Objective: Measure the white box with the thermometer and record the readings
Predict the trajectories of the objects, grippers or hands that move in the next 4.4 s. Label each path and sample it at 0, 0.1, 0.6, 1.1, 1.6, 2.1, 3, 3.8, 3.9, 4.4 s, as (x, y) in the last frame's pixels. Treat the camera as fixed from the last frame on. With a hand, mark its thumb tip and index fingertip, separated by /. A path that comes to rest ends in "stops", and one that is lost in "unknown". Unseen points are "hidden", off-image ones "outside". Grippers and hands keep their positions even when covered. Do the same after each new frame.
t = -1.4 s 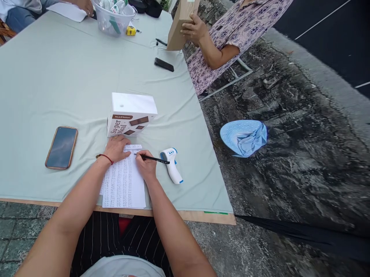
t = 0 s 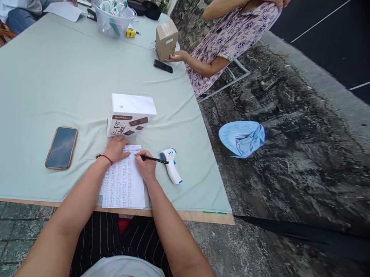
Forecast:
white Super Meal box: (130, 116) (130, 116) (130, 116) (129, 119) (131, 124) (131, 124) (132, 124) (131, 123) (131, 122) (129, 120)
white and blue infrared thermometer: (171, 164) (171, 164) (171, 164) (167, 159) (168, 152) (150, 134) (147, 134) (169, 160) (173, 162) (170, 159)
black pen: (152, 158) (152, 159) (144, 163) (139, 164) stops
left hand: (129, 152)/(129, 146) (129, 152)/(129, 146) (120, 138)/(115, 140) (121, 137)/(108, 117) (118, 129)/(117, 123) (123, 132)/(118, 124) (123, 134)/(118, 125) (123, 135)/(111, 117) (122, 135)/(107, 115) unknown
right hand: (138, 157)/(137, 157) (139, 156)/(138, 157) (146, 154)/(143, 146) (162, 163)/(171, 153) (162, 156)/(158, 157) (149, 136)/(143, 140) (144, 135)/(140, 139) (159, 165)/(153, 158) (162, 168)/(155, 162) (162, 164)/(166, 159)

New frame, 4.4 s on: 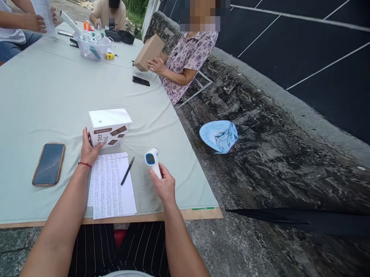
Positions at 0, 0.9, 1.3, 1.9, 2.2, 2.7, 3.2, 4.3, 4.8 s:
black pen: (128, 171) (127, 172) (124, 172) (145, 163) (145, 164) (138, 166) (142, 165) (138, 167) (138, 167)
right hand: (149, 170)/(154, 164) (137, 167)/(131, 161) (135, 168)/(130, 169) (140, 171)/(142, 172) (135, 166)/(138, 165) (135, 165)/(132, 161) (129, 163)/(131, 162) (126, 165)/(125, 166) (126, 166)/(125, 166)

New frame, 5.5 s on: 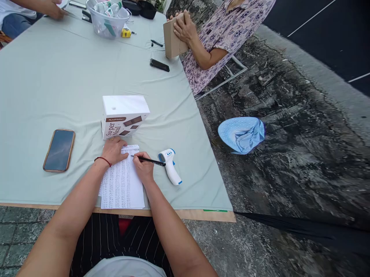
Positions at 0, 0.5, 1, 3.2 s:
white Super Meal box: (124, 116) (124, 116) (124, 116) (127, 123)
white and blue infrared thermometer: (170, 165) (170, 165) (170, 165) (167, 159)
left hand: (127, 153)/(126, 147) (126, 153)/(126, 147) (126, 153)/(126, 147) (115, 129)/(113, 126)
right hand: (136, 157)/(135, 158) (136, 157)/(135, 158) (136, 157)/(136, 158) (160, 161)/(161, 152)

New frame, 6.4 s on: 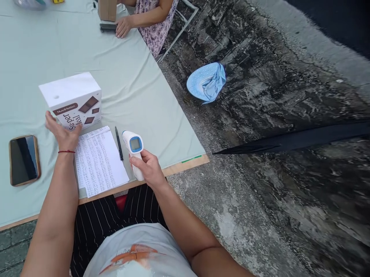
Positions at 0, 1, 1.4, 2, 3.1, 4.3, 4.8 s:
white and blue infrared thermometer: (135, 152) (141, 137) stops
black pen: (119, 143) (116, 151) (131, 143) (124, 145) (121, 144) (118, 144) (118, 143)
right hand: (130, 156)/(128, 154) (126, 141)/(123, 145) (120, 142)/(118, 140) (112, 147)/(113, 149) stops

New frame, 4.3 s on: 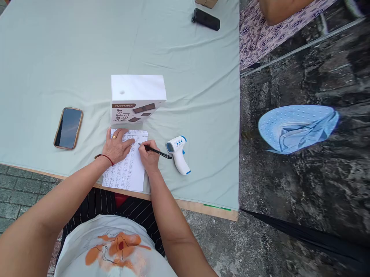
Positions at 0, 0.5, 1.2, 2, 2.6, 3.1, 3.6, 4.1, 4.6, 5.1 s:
white Super Meal box: (136, 99) (136, 99) (136, 99) (129, 95) (128, 106) (132, 108) (131, 107) (131, 105) (131, 103) (136, 107)
white and blue infrared thermometer: (179, 154) (179, 154) (179, 154) (172, 149) (133, 144) (135, 144) (135, 145) (174, 164) (182, 153) (184, 159)
left hand: (130, 145)/(133, 142) (130, 146)/(133, 143) (129, 144)/(130, 138) (116, 109)/(112, 108) (114, 118)/(112, 115) (115, 118)/(113, 116) (116, 118)/(113, 116) (119, 119)/(114, 113) (120, 122)/(112, 109) (121, 124)/(114, 110)
right hand: (143, 146)/(143, 148) (143, 145)/(143, 148) (164, 144)/(161, 133) (164, 149)/(171, 146) (130, 140)/(129, 146) (130, 140)/(129, 146) (130, 143)/(130, 147) (162, 162)/(158, 163) (173, 155)/(183, 148) (155, 143)/(150, 135)

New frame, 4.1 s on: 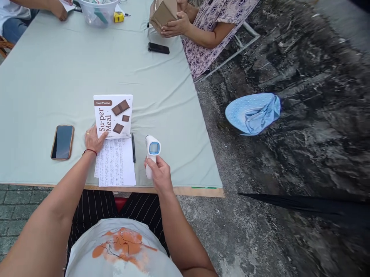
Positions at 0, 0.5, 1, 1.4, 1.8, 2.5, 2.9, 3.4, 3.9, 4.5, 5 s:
white and blue infrared thermometer: (151, 154) (164, 149) (166, 153) stops
black pen: (134, 148) (134, 148) (136, 151) (141, 152) (135, 147) stops
left hand: (107, 130)/(103, 126) (108, 132)/(100, 123) (110, 134)/(103, 123) (118, 144)/(99, 120) (118, 144)/(100, 120) (119, 144)/(101, 120) (118, 144)/(101, 120) (119, 145)/(101, 120) (119, 145)/(101, 120) (119, 145)/(101, 121) (117, 141)/(101, 120)
right hand: (147, 158)/(146, 161) (160, 153)/(167, 145) (142, 145)/(137, 140) (145, 145)/(140, 140) (132, 147)/(131, 148) stops

